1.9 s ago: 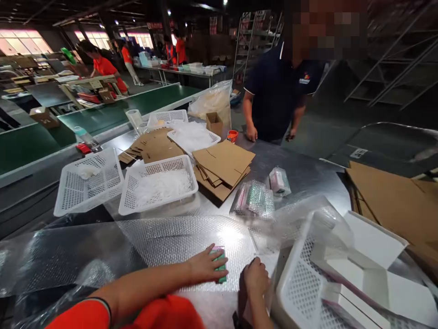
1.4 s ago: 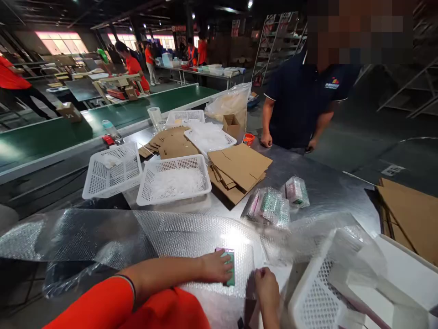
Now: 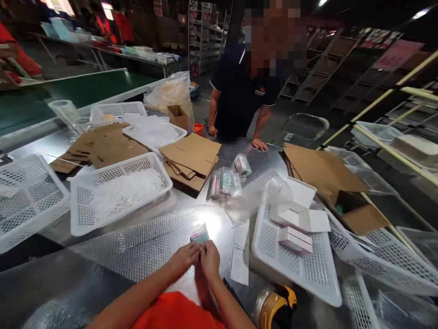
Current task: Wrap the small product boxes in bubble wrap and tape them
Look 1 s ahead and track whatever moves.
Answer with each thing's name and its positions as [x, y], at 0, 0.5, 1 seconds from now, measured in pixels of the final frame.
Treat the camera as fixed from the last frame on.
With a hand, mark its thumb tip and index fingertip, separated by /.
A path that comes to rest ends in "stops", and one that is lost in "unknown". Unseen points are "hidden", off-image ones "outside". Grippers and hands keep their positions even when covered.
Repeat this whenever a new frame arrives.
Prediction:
long bubble wrap strip: [130, 251] [119, 257] [95, 273]
left hand: [196, 255]/[202, 252] [192, 254]/[198, 254] [198, 243]/[195, 252]
right hand: [203, 247]/[201, 252] [201, 250]/[197, 254] [195, 262]/[194, 248]

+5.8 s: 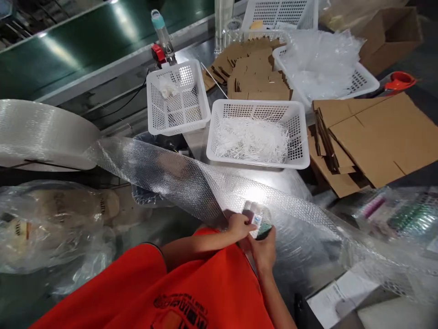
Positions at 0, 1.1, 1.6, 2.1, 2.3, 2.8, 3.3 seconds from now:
stack of green and pink product boxes: [259, 220] [251, 216] [252, 223] stops
long bubble wrap strip: [181, 183] [173, 180] [175, 178] [171, 178] [168, 173] [163, 171] [166, 169]
black utility knife: [305, 313] [305, 313] [307, 327] outside [230, 233] [226, 203] hidden
left hand: [255, 226]/[249, 230] [234, 202]/[236, 192] [226, 201]/[235, 190] [222, 205]/[234, 187] stops
right hand: [247, 228]/[270, 225] [244, 222]/[253, 213] [297, 302]/[317, 310] [285, 324]/[296, 316] [227, 240]/[230, 233] [225, 211]/[226, 212] unknown

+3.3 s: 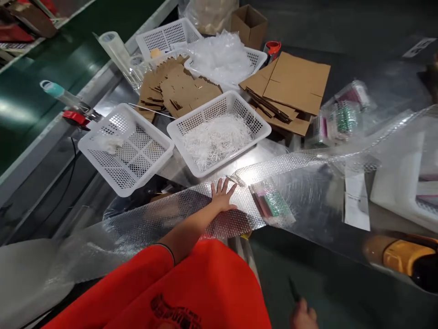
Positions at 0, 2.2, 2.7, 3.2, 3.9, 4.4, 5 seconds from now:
stack of green and pink product boxes: [272, 201] [266, 203] [299, 196] [294, 208] [290, 211] [279, 212] [293, 211]
long bubble wrap strip: [164, 219] [174, 248] stops
yellow tape dispenser: [407, 259] [407, 259] [407, 259] [402, 254] [346, 256] [295, 225] [287, 246]
left hand: [237, 208]/[235, 184] [247, 208]/[252, 210] [280, 199]/[283, 192] [288, 217]/[289, 214] [285, 221]/[287, 222] [278, 221]/[282, 220] [273, 217]/[277, 193]

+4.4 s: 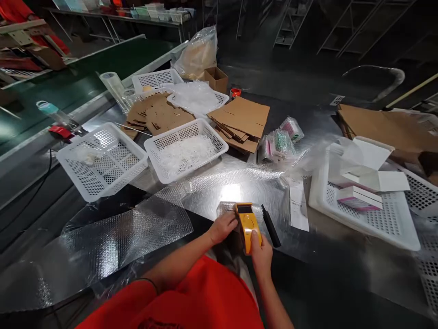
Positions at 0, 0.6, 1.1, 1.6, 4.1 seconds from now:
stack of green and pink product boxes: [233, 213] [244, 213] [243, 192] [242, 195] [253, 200]
yellow tape dispenser: [249, 228] [247, 252] [249, 208] hidden [276, 227]
left hand: [233, 223]/[238, 222] [232, 221]/[235, 199] [228, 204]/[237, 181] [232, 202]/[234, 186] [257, 212]/[246, 198]
right hand: [253, 230]/[251, 240] [249, 255]/[244, 263] [250, 210]/[245, 219] unknown

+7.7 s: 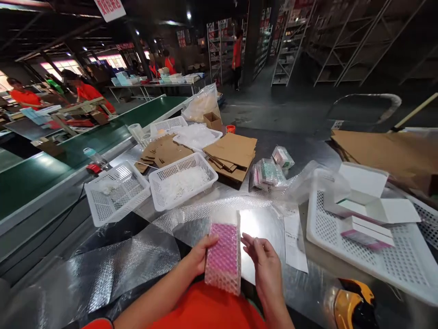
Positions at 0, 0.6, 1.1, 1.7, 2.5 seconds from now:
stack of green and pink product boxes: [224, 256] [227, 240] [248, 246] [268, 236] [274, 225]
left hand: [221, 239]/[224, 240] [229, 234]/[223, 227] [241, 231]/[234, 218] [274, 227]/[262, 223] [260, 215]/[266, 224]
right hand: [254, 237]/[253, 246] [235, 234]/[242, 228] [253, 234]/[245, 231] [273, 224]/[264, 222] [285, 211]/[280, 209]

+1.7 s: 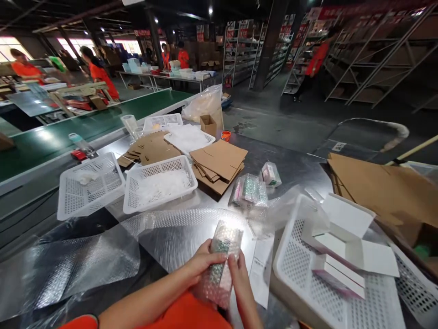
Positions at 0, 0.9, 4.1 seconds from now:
stack of green and pink product boxes: [222, 263] [230, 253] [242, 184]
left hand: [229, 256]/[222, 246] [218, 240]/[225, 249] [137, 245]/[134, 246]
right hand: [231, 251]/[228, 244] [245, 239]/[244, 234] unknown

